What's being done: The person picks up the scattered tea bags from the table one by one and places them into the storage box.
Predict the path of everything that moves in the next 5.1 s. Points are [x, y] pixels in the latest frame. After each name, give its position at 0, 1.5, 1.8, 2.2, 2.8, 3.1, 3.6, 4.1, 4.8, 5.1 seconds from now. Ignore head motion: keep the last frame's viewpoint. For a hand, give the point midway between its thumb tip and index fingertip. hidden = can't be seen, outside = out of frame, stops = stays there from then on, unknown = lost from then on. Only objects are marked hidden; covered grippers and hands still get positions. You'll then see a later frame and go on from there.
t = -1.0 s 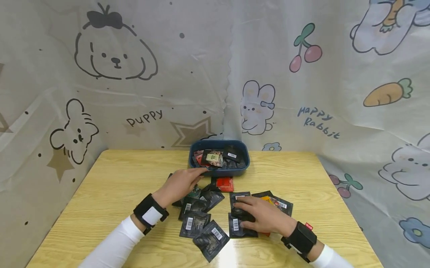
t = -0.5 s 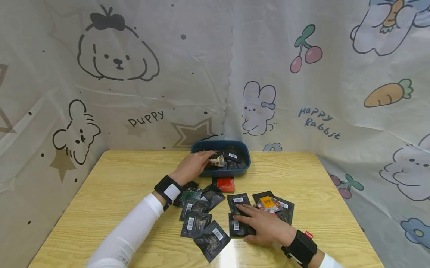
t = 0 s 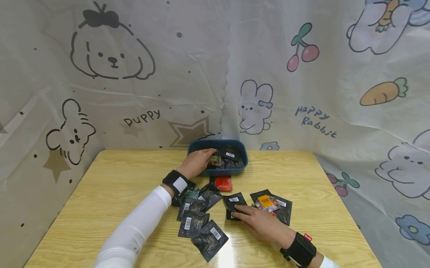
black tea bag with barcode: [236, 214] [233, 156] [232, 145] [231, 144] [227, 155] stops
black tea bag with barcode: [210, 240] [210, 240] [212, 243] [217, 237] [217, 233] [218, 224] [210, 165] [207, 147] [209, 154] [208, 156]
colorful tea bag with orange label: [267, 203] [267, 203] [267, 203] [267, 203] [267, 203] [267, 203] [267, 203] [264, 205] [259, 207] [258, 206]
left hand: [210, 153] [208, 235] [211, 245] [216, 241] [213, 234] [210, 220] [202, 168] [207, 148] [210, 157] [209, 160]
right hand: [231, 216] [233, 160] [228, 146] [224, 143] [222, 157] [228, 160] [243, 186] [247, 205] stops

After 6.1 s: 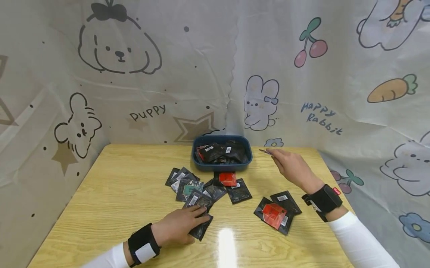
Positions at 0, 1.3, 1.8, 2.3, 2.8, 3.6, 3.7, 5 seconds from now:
colorful tea bag with orange label: [267, 152] [229, 153] [231, 153] [231, 153] [231, 153] [231, 153] [231, 153] hidden
black tea bag with barcode: [199, 226] [202, 223] [209, 205] [213, 152] [215, 149] [210, 151] stops
red and black tea bag: [272, 214] [272, 214] [272, 214] [270, 216] [266, 214] [269, 196] [268, 185] [233, 151]
black tea bag with barcode: [198, 203] [198, 203] [198, 203] [198, 203] [198, 203] [198, 203] [198, 203] [212, 208]
left hand: [200, 225] [201, 224] [204, 207] [205, 156] [213, 146] [210, 169] [210, 181] [213, 210]
right hand: [262, 153] [225, 153] [253, 187] [256, 214] [254, 215] [261, 195] [260, 184] [222, 152]

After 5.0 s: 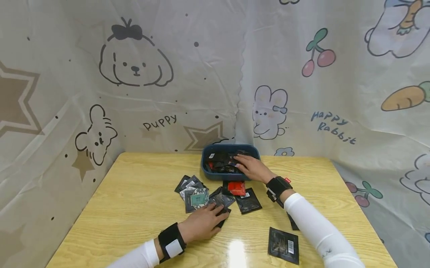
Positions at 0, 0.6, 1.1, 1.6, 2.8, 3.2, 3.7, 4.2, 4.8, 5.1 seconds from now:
black tea bag with barcode: [218, 214] [219, 208] [219, 158] [224, 156] [220, 159] [220, 159] [220, 159] [220, 159] hidden hidden
black tea bag with barcode: [284, 245] [284, 245] [284, 241] [282, 240] [284, 189] [267, 159] [242, 145] [239, 158] [239, 154] [239, 154]
green patterned tea bag: [197, 199] [197, 199] [197, 199] [197, 199] [201, 200] [204, 195] [209, 201] [214, 207] [218, 166] [222, 153]
black tea bag with barcode: [294, 220] [294, 220] [294, 220] [294, 220] [294, 220] [294, 220] [294, 220] [294, 220] [294, 220] [299, 211]
left hand: [221, 219] [216, 207] [214, 164] [220, 155] [201, 198] [203, 195] [207, 202] [210, 205] [212, 167] [216, 154]
right hand: [231, 160] [250, 185] [265, 243] [264, 244] [277, 191] [258, 160] [233, 146] [232, 157] [262, 182] [278, 211]

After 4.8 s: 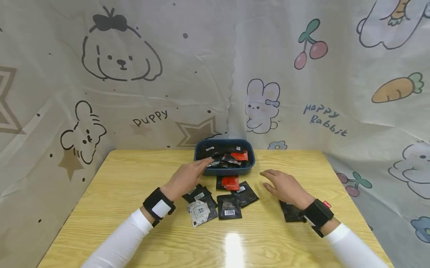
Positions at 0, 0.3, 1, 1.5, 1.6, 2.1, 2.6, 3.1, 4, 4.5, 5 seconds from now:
green patterned tea bag: [211, 162] [215, 149] [214, 150] stops
black tea bag with barcode: [292, 210] [290, 208] [288, 211] [287, 209] [287, 208] [281, 198] [262, 158] [238, 143] [234, 150] stops
white patterned tea bag: [200, 212] [200, 212] [200, 212] [200, 212] [200, 212] [200, 212] [203, 214] [204, 207] [201, 195] [209, 144] [218, 142]
left hand: [205, 164] [208, 150] [212, 151] [215, 153] [214, 156] [210, 202] [205, 211] [203, 206] [197, 194] [204, 150] [212, 144]
right hand: [255, 176] [271, 205] [275, 215] [276, 209] [275, 208] [275, 198] [257, 162] [231, 144] [225, 155] [228, 164] [222, 197]

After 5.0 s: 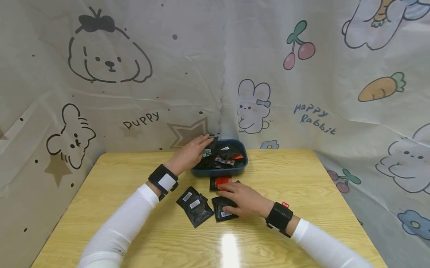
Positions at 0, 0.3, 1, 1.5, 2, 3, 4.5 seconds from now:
white patterned tea bag: [210, 143] [208, 145] [203, 153] [193, 157] stops
black tea bag with barcode: [224, 208] [223, 209] [221, 211] [225, 209] [239, 168] [224, 152] [230, 151]
black tea bag with barcode: [199, 212] [199, 212] [199, 212] [199, 212] [195, 212] [203, 218] [212, 152]
left hand: [204, 145] [206, 146] [210, 157] [205, 164] [209, 206] [207, 217] [208, 152]
right hand: [215, 198] [214, 214] [215, 211] [219, 207] [231, 169] [219, 154] [227, 201]

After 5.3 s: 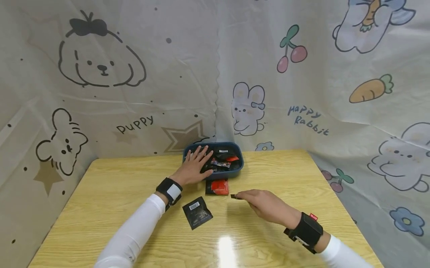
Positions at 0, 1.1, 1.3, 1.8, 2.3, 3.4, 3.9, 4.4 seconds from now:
black tea bag with barcode: [239, 197] [221, 153] [220, 155] [221, 156] [224, 152] [224, 152] [224, 152] hidden
black tea bag with barcode: [198, 213] [201, 216] [202, 217] [204, 219] [197, 201] [206, 152] [203, 156] [200, 156]
red and black tea bag: [218, 188] [218, 188] [218, 188] [218, 188] [216, 188] [224, 201] [235, 185] [232, 155]
left hand: [209, 160] [203, 218] [202, 219] [204, 222] [193, 202] [203, 152] [208, 155] [200, 162]
right hand: [236, 196] [214, 148] [213, 151] [213, 157] [211, 185] [221, 198] [234, 184] [229, 158]

